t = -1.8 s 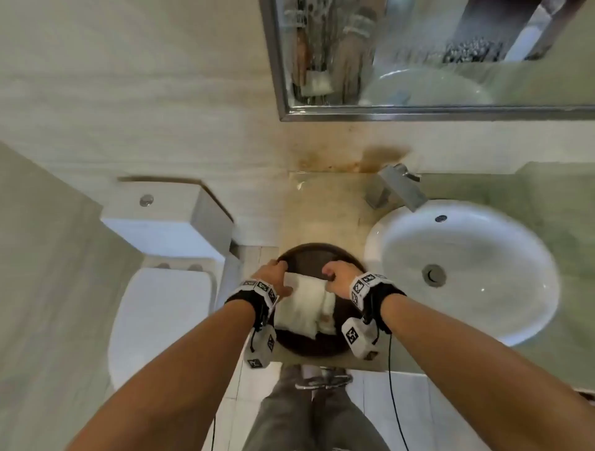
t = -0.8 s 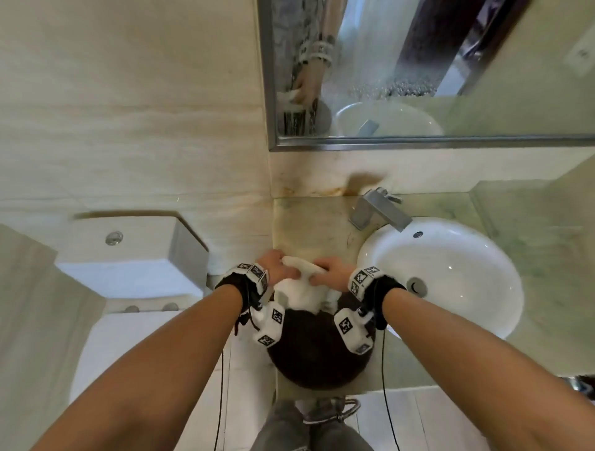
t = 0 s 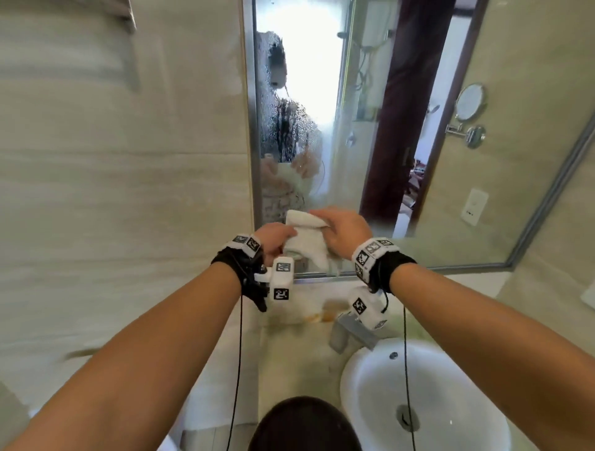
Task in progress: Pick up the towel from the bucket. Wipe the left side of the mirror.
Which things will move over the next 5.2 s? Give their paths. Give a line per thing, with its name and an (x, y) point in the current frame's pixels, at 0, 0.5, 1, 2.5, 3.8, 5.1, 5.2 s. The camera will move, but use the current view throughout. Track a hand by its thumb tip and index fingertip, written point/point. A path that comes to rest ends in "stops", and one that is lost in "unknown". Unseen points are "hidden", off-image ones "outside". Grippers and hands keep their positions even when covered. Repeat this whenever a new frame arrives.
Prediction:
white towel: (308, 240) (335, 177) (347, 74) outside (280, 16) outside (262, 21)
left hand: (295, 235)/(298, 237) (327, 172)/(334, 175) (342, 61)/(326, 60) (254, 67)/outside (255, 69)/outside (253, 70)/outside (254, 77)/outside
right hand: (325, 227)/(310, 211) (338, 189)/(332, 168) (354, 76)/(349, 78) (325, 33)/outside (291, 26)/outside (264, 12)/outside (268, 42)/(266, 14)

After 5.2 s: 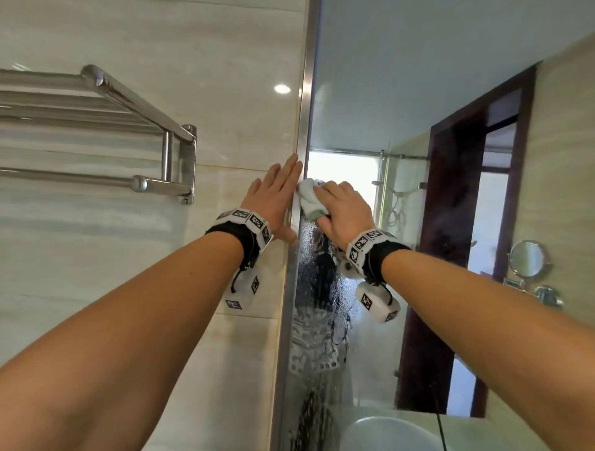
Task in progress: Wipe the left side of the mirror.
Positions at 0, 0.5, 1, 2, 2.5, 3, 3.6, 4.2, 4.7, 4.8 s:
white towel: (311, 199) (342, 229) (400, 187) (368, 284) (368, 181) (339, 277) (340, 196) (302, 271) (312, 273) (319, 233)
left hand: (296, 245)/(298, 166) (293, 257)/(295, 181) (298, 279)/(301, 194) (299, 297)/(298, 212) (297, 294)/(296, 213) (301, 311)/(294, 231) (288, 316)/(292, 233) (287, 315)/(287, 235) (287, 329)/(287, 251) (287, 328)/(286, 252)
right hand: (315, 216)/(315, 193) (354, 238)/(346, 216) (413, 209)/(409, 178) (387, 299)/(370, 277) (380, 202)/(375, 171) (357, 296)/(341, 268) (348, 208)/(348, 184) (311, 294)/(307, 260) (321, 286)/(311, 263) (330, 244)/(325, 220)

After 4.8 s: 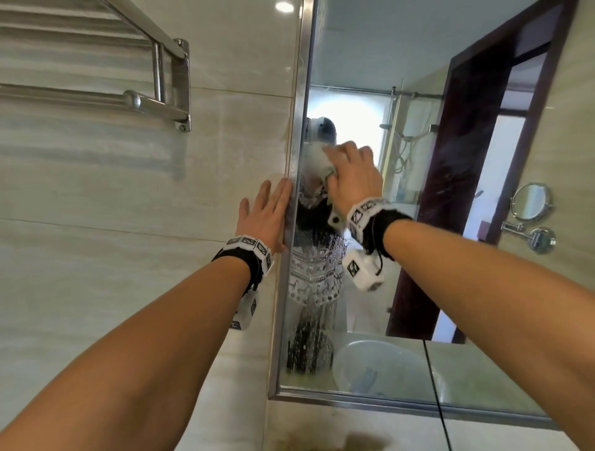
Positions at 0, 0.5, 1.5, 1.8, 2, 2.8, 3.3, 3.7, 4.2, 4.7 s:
white towel: (319, 162) (303, 187) (331, 186) (376, 176) (387, 182) (355, 255) (386, 183) (339, 235) (345, 219) (318, 204)
left hand: (287, 254)/(286, 181) (285, 254)/(286, 184) (326, 189)/(324, 167) (299, 258)/(288, 188) (293, 271)/(285, 199) (292, 271)/(285, 200) (289, 277)/(285, 205) (284, 276)/(286, 205) (285, 287)/(288, 212) (283, 286)/(287, 214)
right hand: (330, 172)/(326, 148) (314, 201)/(307, 175) (339, 196)/(335, 170) (390, 202)/(389, 168) (397, 204)/(397, 170) (369, 275)/(356, 247) (394, 204)/(396, 172) (350, 259)/(346, 225) (358, 239)/(350, 212) (329, 225)/(327, 192)

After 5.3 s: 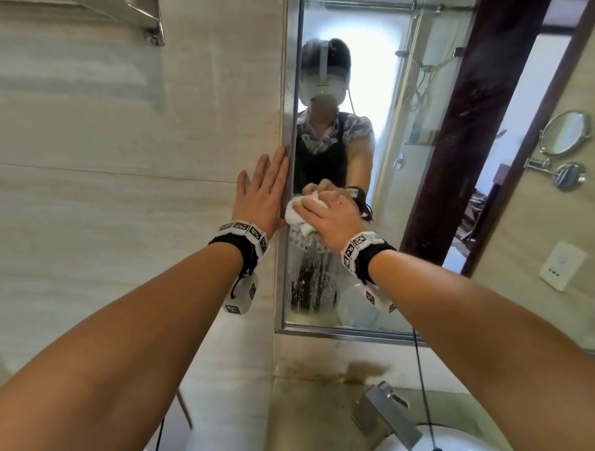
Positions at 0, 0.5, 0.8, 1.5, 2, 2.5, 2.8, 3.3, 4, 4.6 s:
white towel: (301, 213) (365, 157) (356, 168) (342, 255) (427, 187) (360, 268) (351, 247) (334, 195) (330, 278) (313, 176)
left hand: (292, 221)/(283, 159) (285, 250)/(279, 179) (285, 251)/(279, 180) (284, 255)/(277, 191) (286, 258)/(282, 196) (285, 261)/(281, 197) (288, 266)/(279, 203) (283, 272)/(281, 207) (283, 269)/(281, 208) (282, 276)/(275, 210)
right hand: (314, 232)/(300, 206) (380, 184)/(374, 145) (368, 192)/(364, 154) (353, 267)/(339, 246) (421, 206)/(440, 181) (366, 279)/(365, 262) (357, 260)/(355, 239) (344, 216)/(342, 184) (344, 295)/(327, 277) (322, 199)/(321, 163)

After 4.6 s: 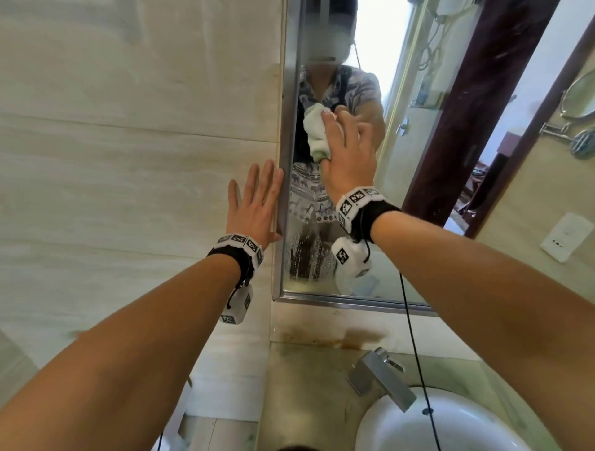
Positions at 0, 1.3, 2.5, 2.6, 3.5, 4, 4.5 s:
white towel: (318, 131) (309, 259) (314, 277) (321, 247) (292, 304) (299, 227) (291, 258)
left hand: (281, 243)/(274, 171) (281, 261)/(271, 197) (284, 265)/(279, 210) (285, 267)/(277, 211) (278, 269)/(275, 215) (278, 280)/(276, 228) (279, 271)/(273, 227)
right hand: (327, 159)/(328, 115) (324, 259)/(307, 246) (325, 289)/(314, 267) (330, 258)/(323, 235) (303, 315)/(290, 293) (311, 233)/(307, 211) (300, 264)/(293, 243)

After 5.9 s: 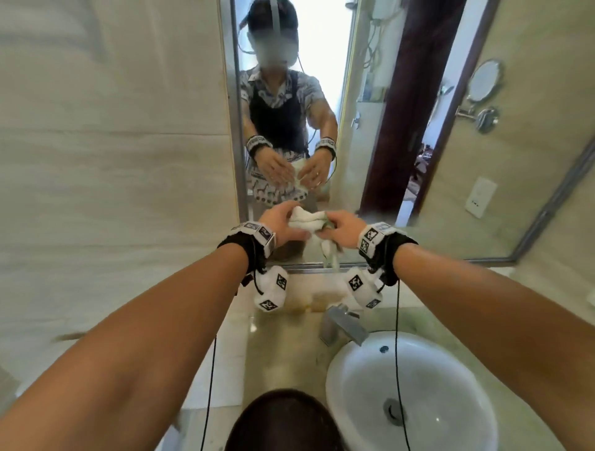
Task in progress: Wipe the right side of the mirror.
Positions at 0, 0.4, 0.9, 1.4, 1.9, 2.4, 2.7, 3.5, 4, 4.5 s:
white towel: (311, 225) (405, 190) outside outside outside outside outside outside outside outside
left hand: (310, 238)/(300, 208) (404, 181)/(382, 178) outside outside outside (555, 38)/outside (549, 37)/outside outside (594, 17)/outside outside
right hand: (317, 233)/(313, 223) (414, 181)/(418, 159) outside outside outside outside outside outside outside outside

